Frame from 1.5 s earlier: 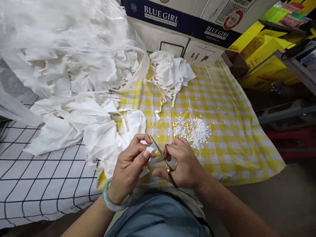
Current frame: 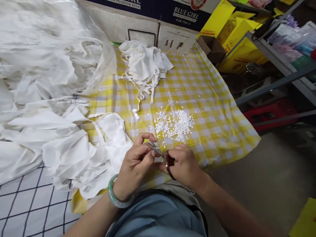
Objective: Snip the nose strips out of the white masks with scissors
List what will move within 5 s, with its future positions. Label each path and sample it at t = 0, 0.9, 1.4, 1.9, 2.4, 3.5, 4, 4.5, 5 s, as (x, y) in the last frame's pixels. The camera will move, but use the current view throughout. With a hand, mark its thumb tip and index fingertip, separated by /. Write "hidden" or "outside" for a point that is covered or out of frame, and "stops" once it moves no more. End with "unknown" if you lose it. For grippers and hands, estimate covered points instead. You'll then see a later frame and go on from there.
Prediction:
metal scissors: (164, 156) (98, 111) (117, 101) (115, 108) (152, 155) (136, 132) (145, 163) (138, 168) (138, 168)
white fabric mask: (114, 142) (61, 169) (83, 161) (99, 152) (71, 163) (80, 169) (70, 176) (84, 170) (83, 168)
right hand: (154, 162)/(171, 166) (99, 123)/(104, 119) (111, 111)/(118, 108) (113, 117)/(117, 114) (124, 165)/(138, 162) (117, 148)/(126, 138) (122, 181)/(134, 160) (128, 189)/(148, 175) (128, 187)/(147, 176)

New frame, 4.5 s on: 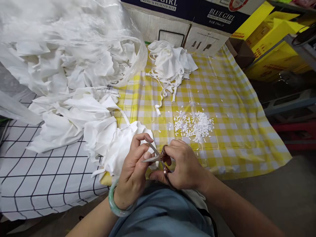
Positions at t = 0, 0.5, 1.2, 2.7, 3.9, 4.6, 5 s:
metal scissors: (160, 157) (161, 158) (170, 156) outside (185, 146) (162, 103) (132, 93)
white fabric mask: (129, 145) (128, 144) (128, 145) (174, 48) (173, 59) stops
white fabric mask: hidden hidden hidden hidden (106, 116) (123, 135) (120, 127)
left hand: (148, 150)/(156, 161) (150, 152)/(157, 167) (160, 149)/(166, 160) outside/(136, 11) (134, 126)/(138, 124) (125, 143)/(127, 143) (120, 155)/(137, 157)
right hand: (151, 174)/(169, 165) (151, 172)/(169, 166) (164, 162)/(176, 165) outside (167, 152)/(177, 151) (142, 121)/(154, 116) (114, 108)/(130, 100)

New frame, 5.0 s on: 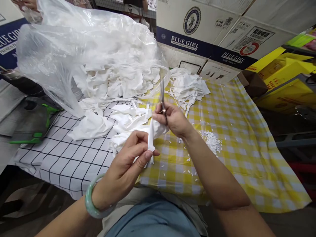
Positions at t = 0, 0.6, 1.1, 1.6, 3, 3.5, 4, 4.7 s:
metal scissors: (163, 109) (178, 156) (177, 161) (178, 160) (155, 128) (157, 151) (181, 166) (174, 128)
white fabric mask: (152, 130) (149, 138) (151, 138) (153, 138) hidden (154, 106) (150, 117) (146, 128)
left hand: (150, 151)/(160, 155) (167, 146)/(172, 157) (168, 151)/(171, 162) (169, 153)/(175, 163) unknown
right hand: (152, 117)/(159, 112) (169, 168)/(183, 165) (169, 174)/(182, 171) (169, 172)/(184, 170) (154, 132)/(143, 139) (152, 153)/(148, 153) (160, 167)/(169, 168) (156, 133)/(164, 132)

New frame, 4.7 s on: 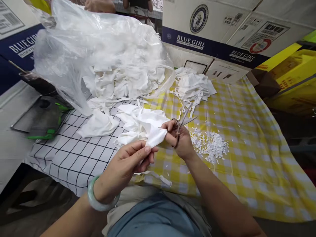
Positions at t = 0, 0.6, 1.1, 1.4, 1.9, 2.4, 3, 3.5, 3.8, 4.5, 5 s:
metal scissors: (179, 127) (184, 153) (182, 161) (183, 162) (185, 162) (208, 166) (187, 156) (195, 88) (241, 43) (157, 162) (191, 221)
white fabric mask: (151, 127) (154, 129) (154, 130) (154, 129) (152, 131) (155, 131) (158, 133) (174, 115) (200, 77) (193, 84) (193, 84)
white fabric mask: (127, 140) (127, 140) (127, 140) (127, 140) (127, 140) (127, 140) (127, 140) (127, 140) (127, 140) (135, 154) (128, 146)
left hand: (153, 148)/(159, 152) (169, 143)/(175, 153) (173, 150)/(177, 161) (174, 152)/(178, 164) (179, 152)/(182, 162) (201, 156)/(198, 167) (166, 144)/(164, 149) (171, 100)/(176, 102) (180, 71)/(184, 64) (120, 183)/(124, 183) (144, 151)/(148, 146)
right hand: (160, 132)/(169, 131) (171, 161)/(178, 157) (171, 175)/(188, 172) (172, 175)/(188, 172) (176, 170)/(191, 174) (197, 167)/(205, 176) (172, 162)/(181, 152) (185, 94)/(188, 91) (217, 59)/(228, 57) (156, 167)/(156, 165) outside

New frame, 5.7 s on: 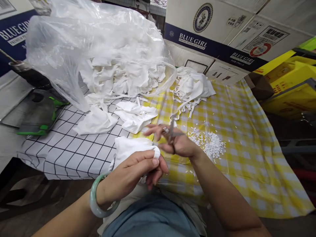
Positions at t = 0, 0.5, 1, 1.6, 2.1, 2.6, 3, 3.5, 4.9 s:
metal scissors: (170, 134) (181, 109) (183, 104) (183, 104) (165, 134) (182, 155) (182, 156) (182, 156) (203, 162)
white fabric mask: (133, 150) (164, 142) (164, 140) (167, 139) (157, 156) (172, 157) (172, 155) (172, 153) (161, 150)
left hand: (161, 159)/(167, 173) (153, 142)/(155, 150) (147, 139)/(148, 146) (151, 135)/(151, 139) (160, 132)/(166, 143) (176, 146)/(178, 158) (176, 148)/(180, 160) (178, 150)/(183, 160) (208, 154)/(207, 163)
right hand: (157, 150)/(160, 143) (169, 123)/(169, 119) (170, 120)/(172, 116) (172, 120)/(174, 115) (155, 137)/(157, 137) (173, 168)/(189, 165) (175, 168)/(190, 166) (175, 169)/(189, 167) (199, 167)/(209, 174)

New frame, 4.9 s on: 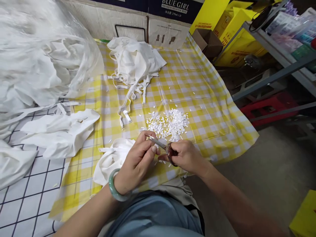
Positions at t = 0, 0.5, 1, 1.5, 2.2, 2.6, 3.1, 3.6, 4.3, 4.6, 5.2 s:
metal scissors: (166, 148) (146, 137) (127, 137) (89, 124) (77, 174) (75, 180) (50, 176) (81, 173) (130, 168) stops
white fabric mask: (114, 160) (116, 165) (116, 165) (102, 156) (97, 149) (74, 156) (60, 158) (85, 145) (100, 147) (100, 144) (101, 144)
left hand: (158, 145)/(162, 155) (71, 158)/(77, 162) (62, 153)/(76, 145) (62, 197)/(67, 189) (52, 218)/(66, 207) (26, 210)/(54, 210) (10, 211)/(52, 200) (35, 192)/(60, 198) (102, 172)/(112, 183) (102, 172)/(112, 183) (107, 172)/(116, 181)
right hand: (163, 155)/(174, 158) (139, 144)/(145, 144) (120, 148)/(127, 146) (68, 148)/(92, 132) (86, 179)/(76, 180) (50, 185)/(57, 185) (22, 182)/(26, 180) (43, 207)/(81, 180) (115, 197)/(139, 178) (117, 196)/(139, 179) (120, 190)/(141, 177)

